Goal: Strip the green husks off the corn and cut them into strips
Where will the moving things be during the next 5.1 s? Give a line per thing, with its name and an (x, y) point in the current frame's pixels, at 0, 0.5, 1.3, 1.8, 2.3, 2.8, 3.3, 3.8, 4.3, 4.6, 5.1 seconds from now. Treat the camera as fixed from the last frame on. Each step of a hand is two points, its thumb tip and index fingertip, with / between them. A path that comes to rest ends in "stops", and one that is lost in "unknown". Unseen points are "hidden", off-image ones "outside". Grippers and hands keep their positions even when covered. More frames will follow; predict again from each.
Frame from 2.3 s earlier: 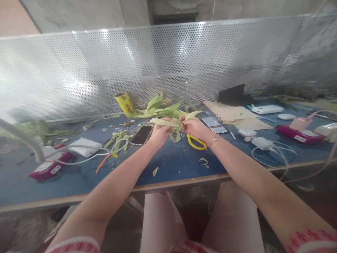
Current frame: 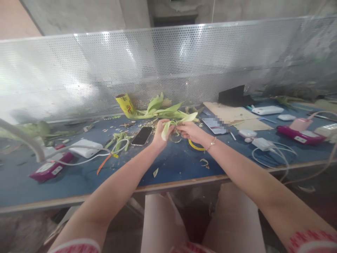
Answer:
knotted green husk strips: (175, 125) (171, 125) (171, 125) (171, 125) (172, 121) (169, 121) (174, 127) (173, 129) (174, 129) (174, 130) (176, 134)
left hand: (176, 126)/(168, 122) (173, 124)/(166, 122) (171, 123)/(163, 121) (171, 124)/(163, 121) (171, 124)/(168, 118) (164, 119)/(168, 120) (173, 128)/(175, 125) (171, 126)/(171, 128) (174, 134)/(178, 126) (171, 130)/(175, 128) (173, 136)/(173, 135)
right hand: (173, 128)/(179, 129) (175, 129)/(179, 129) (176, 130)/(179, 130) (175, 131)/(179, 130) (175, 123)/(174, 122) (176, 115)/(173, 114) (178, 123)/(174, 122) (175, 129)/(176, 129) (173, 133)/(173, 126) (176, 132)/(173, 125) (178, 132)/(175, 131)

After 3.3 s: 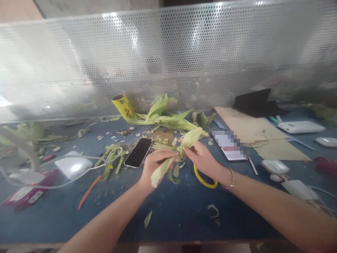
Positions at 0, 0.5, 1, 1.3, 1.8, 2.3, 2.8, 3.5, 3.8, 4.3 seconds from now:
knotted green husk strips: (178, 155) (177, 153) (178, 155) (178, 157) (180, 162) (181, 162) (181, 163) (182, 152) (179, 153) (176, 153)
left hand: (177, 160)/(179, 155) (174, 151)/(174, 153) (177, 162)/(184, 153) (174, 157)/(179, 155) (176, 166)/(176, 164) (179, 165)/(177, 162) (179, 165)/(178, 162) (173, 153)/(170, 146) (172, 148)/(166, 142) (174, 151)/(167, 144)
right hand: (183, 149)/(179, 145) (179, 154)/(181, 152) (176, 162)/(177, 148) (180, 162)/(177, 149) (183, 160)/(179, 159) (183, 161)/(178, 159) (183, 161)/(176, 158) (187, 158)/(188, 154) (184, 159)/(184, 157) (183, 165)/(181, 161)

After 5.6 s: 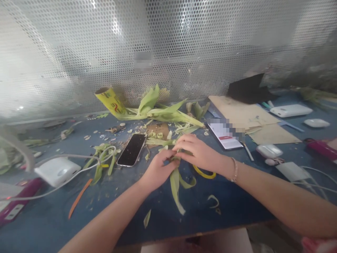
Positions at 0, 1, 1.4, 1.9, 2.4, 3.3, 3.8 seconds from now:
knotted green husk strips: (176, 167) (161, 171) stops
black smartphone: (132, 150) (132, 150) (127, 152) (123, 153) (111, 154) (110, 149) (110, 149)
corn with loose green husks: (161, 111) (161, 111) (161, 111) (161, 111) (161, 111) (161, 111) (152, 109)
left hand: (178, 160)/(180, 159) (163, 148)/(163, 142) (147, 146)/(149, 140) (139, 139)/(129, 131) (132, 144)/(132, 132) (151, 125)/(155, 123) (163, 120)/(159, 113)
right hand: (177, 154)/(173, 153) (188, 142)/(184, 142) (187, 143)/(185, 144) (188, 142)/(186, 146) (182, 126)/(179, 121) (170, 112)/(166, 106) (154, 104)/(156, 105)

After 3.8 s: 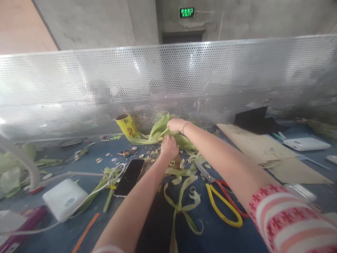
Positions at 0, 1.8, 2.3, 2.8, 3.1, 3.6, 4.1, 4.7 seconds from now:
corn with loose green husks: (170, 136) (167, 136) (173, 139) (178, 137) (178, 137) (173, 137) (169, 134) (182, 137)
broad green corn husk: hidden (166, 127) (179, 126) (189, 120) (192, 126) (184, 127) (201, 144) (210, 164)
left hand: (177, 146)/(172, 138) (164, 141)/(164, 134) (171, 134)/(176, 128) (169, 120)/(173, 119) (167, 115)/(172, 115) (159, 116)/(166, 121) (178, 129)/(178, 130) (210, 135)/(205, 142)

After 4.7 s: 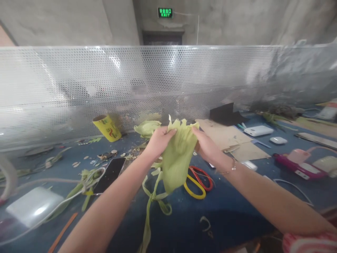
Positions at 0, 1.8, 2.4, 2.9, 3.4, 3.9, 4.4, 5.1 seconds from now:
broad green corn husk: (178, 153) (156, 142) (155, 142) (155, 144) (152, 148) (153, 148) (159, 152) (156, 151)
scissors with yellow and red handles: (194, 178) (194, 178) (194, 178) (191, 175) (198, 168) (197, 159) (195, 163) (195, 163)
left hand: (177, 129)/(174, 135) (155, 130)/(154, 126) (154, 130)/(154, 125) (157, 134)/(156, 131) (157, 141)/(155, 142) (162, 145)/(159, 141) (168, 148)/(165, 144) (163, 140)/(162, 141)

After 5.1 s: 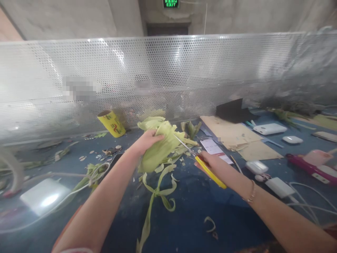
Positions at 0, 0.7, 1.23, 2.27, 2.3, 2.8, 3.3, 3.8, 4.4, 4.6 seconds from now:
broad green corn husk: (160, 148) (161, 150) (165, 156) (173, 160) (174, 158) (179, 178) (183, 183) (182, 192) (184, 203) (184, 206)
scissors with yellow and red handles: (201, 161) (201, 163) (202, 165) (205, 163) (205, 164) (207, 172) stops
left hand: (168, 136)/(166, 138) (171, 139)/(169, 141) (179, 146)/(178, 147) (182, 146)/(182, 145) (181, 145)/(182, 142) (172, 155)/(175, 147) (176, 160)/(175, 157) (175, 165)/(177, 166) (177, 169)/(180, 170) (177, 172)/(181, 167)
right hand: (196, 163)/(201, 165) (193, 162)/(199, 164) (193, 166)/(198, 165) (199, 161)/(206, 162) (199, 161)/(206, 162) (193, 153)/(181, 150) (185, 161)/(182, 156) (186, 162)/(188, 160) (184, 170)/(178, 168) (184, 171)/(177, 167)

